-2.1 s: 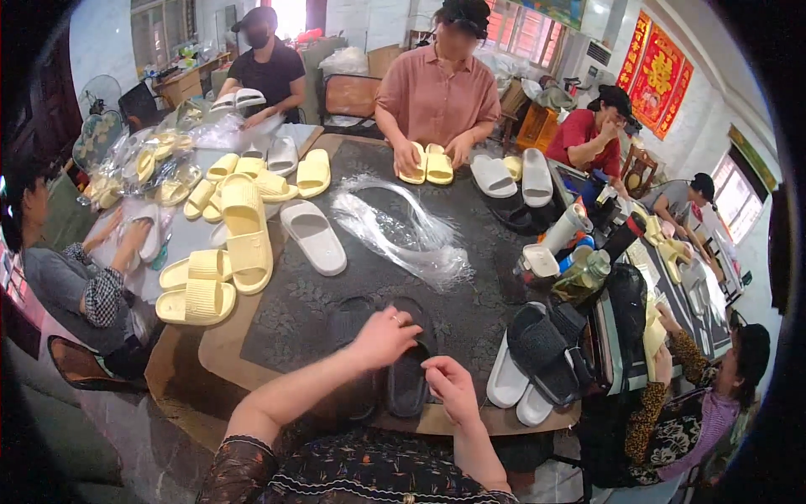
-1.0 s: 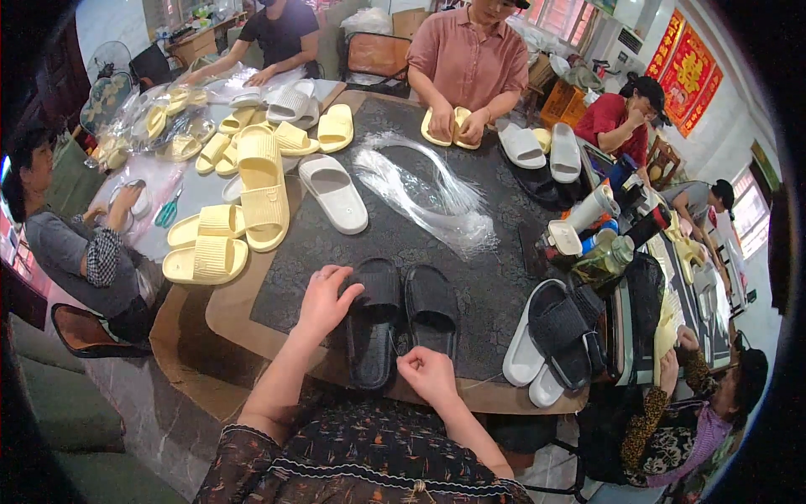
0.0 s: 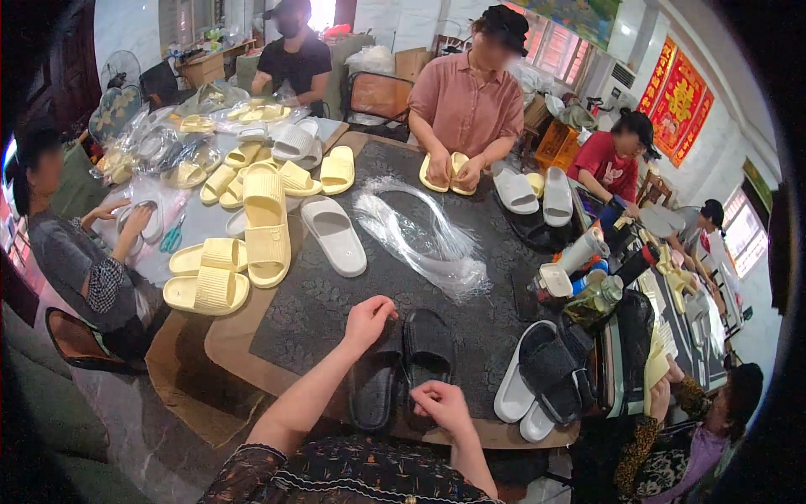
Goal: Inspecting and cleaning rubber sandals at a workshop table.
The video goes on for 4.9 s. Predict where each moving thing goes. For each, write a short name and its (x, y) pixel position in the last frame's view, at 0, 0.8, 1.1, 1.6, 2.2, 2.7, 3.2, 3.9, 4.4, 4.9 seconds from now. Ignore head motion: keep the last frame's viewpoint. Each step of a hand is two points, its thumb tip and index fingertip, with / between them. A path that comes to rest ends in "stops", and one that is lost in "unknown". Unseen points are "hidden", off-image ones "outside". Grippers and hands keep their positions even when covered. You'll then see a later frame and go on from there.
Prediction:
black rubber sandal: (428, 365) (428, 365) (429, 369) (427, 374) (431, 378) (423, 381) stops
clear plastic tie: (403, 362) (410, 367) (417, 350) (416, 356) (411, 351) (409, 310) (409, 304) (410, 310) stops
left hand: (391, 305)/(393, 307) (401, 302)/(403, 308) (426, 321)/(422, 321) (429, 334)/(427, 334) (418, 323)/(415, 322) (401, 302)/(402, 300) (399, 297)/(400, 294) (403, 304)/(406, 301) (405, 303)/(407, 302) (408, 308)/(412, 308)
right hand: (415, 393)/(414, 396) (431, 383)/(429, 386) (417, 359)/(417, 371) (419, 365)/(421, 359) (427, 369)/(422, 367) (417, 320)/(421, 311) stops

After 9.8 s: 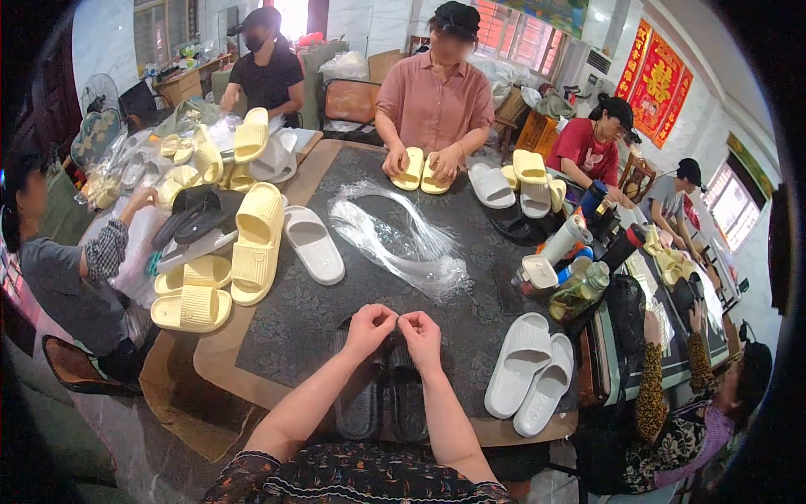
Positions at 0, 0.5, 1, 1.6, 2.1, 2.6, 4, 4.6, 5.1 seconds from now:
black rubber sandal: (407, 383) (407, 383) (407, 383) (407, 383) (407, 383) (416, 381) (675, 332) stops
yellow rubber sandal: (258, 226) (258, 226) (258, 226) (258, 226) (258, 226) (265, 230) (351, 336) (319, 351) (357, 367)
yellow rubber sandal: (253, 267) (253, 267) (253, 267) (253, 267) (253, 267) (256, 274) (394, 366) (420, 386) (409, 375)
left hand: (393, 318)/(390, 316) (392, 317)/(390, 317) (393, 319)/(391, 319) (391, 318)/(390, 317) (366, 285)/(360, 272) (272, 261)/(264, 256) (351, 350)/(341, 315) (310, 340)/(313, 313) (387, 351)/(388, 312)
right hand: (402, 320)/(402, 320) (401, 320)/(402, 319) (401, 320)/(402, 319) (400, 322)/(401, 322) (410, 316)/(410, 317) (391, 384)/(411, 385) (417, 384)/(433, 360) (433, 378)/(419, 366) (454, 308)/(458, 306)

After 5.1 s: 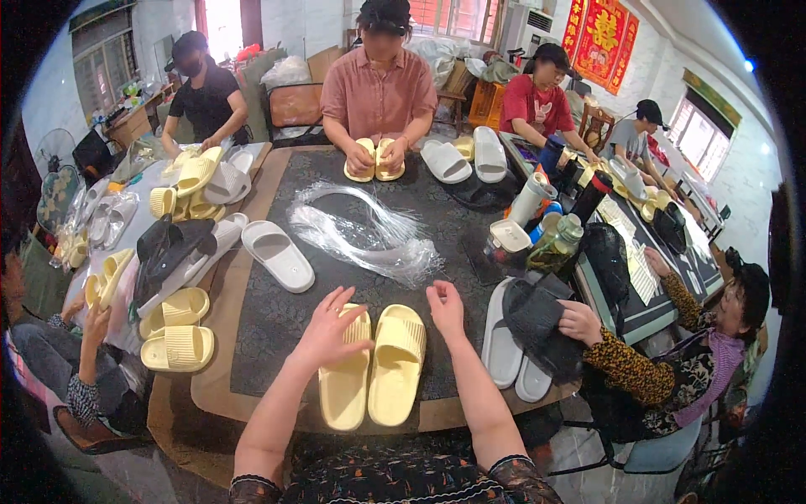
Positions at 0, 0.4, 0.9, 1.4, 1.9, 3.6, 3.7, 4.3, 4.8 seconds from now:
clear plastic tie: hidden hidden (434, 259) (458, 277) (576, 383) (347, 353) (347, 352) (389, 386) (407, 371)
left hand: (370, 345)/(363, 307) (401, 305)/(387, 262) unknown
right hand: (430, 289)/(434, 286) (439, 269)/(446, 264) (443, 257)/(450, 253) (497, 278)/(494, 275) (632, 381)/(622, 378) (350, 368)/(358, 372) (350, 368)/(359, 372) (427, 395)/(427, 397) (462, 355)/(460, 365)

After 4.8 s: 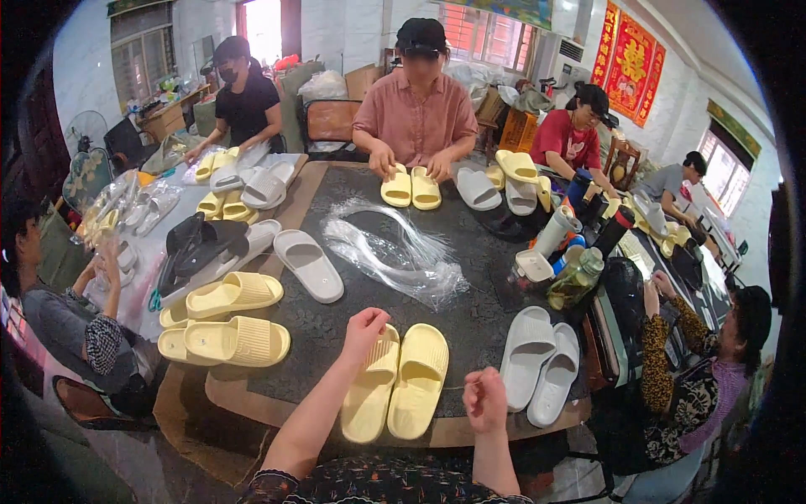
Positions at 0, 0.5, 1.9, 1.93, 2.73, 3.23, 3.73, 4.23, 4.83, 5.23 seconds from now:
yellow rubber sandal: (418, 381) (418, 380) (420, 401) stops
clear plastic tie: (426, 387) (416, 360) (400, 362) (402, 362) (400, 324) (401, 326) stops
left hand: (386, 315)/(389, 319) (419, 337)/(416, 336) (399, 323)/(403, 324) (397, 321)/(401, 322) (389, 319)/(394, 315) (395, 323)/(400, 320) (401, 328)/(403, 326) stops
right hand: (481, 375)/(479, 385) (418, 374)/(417, 378) (422, 399)/(418, 401) (423, 399)/(422, 403) (406, 331)/(406, 333) stops

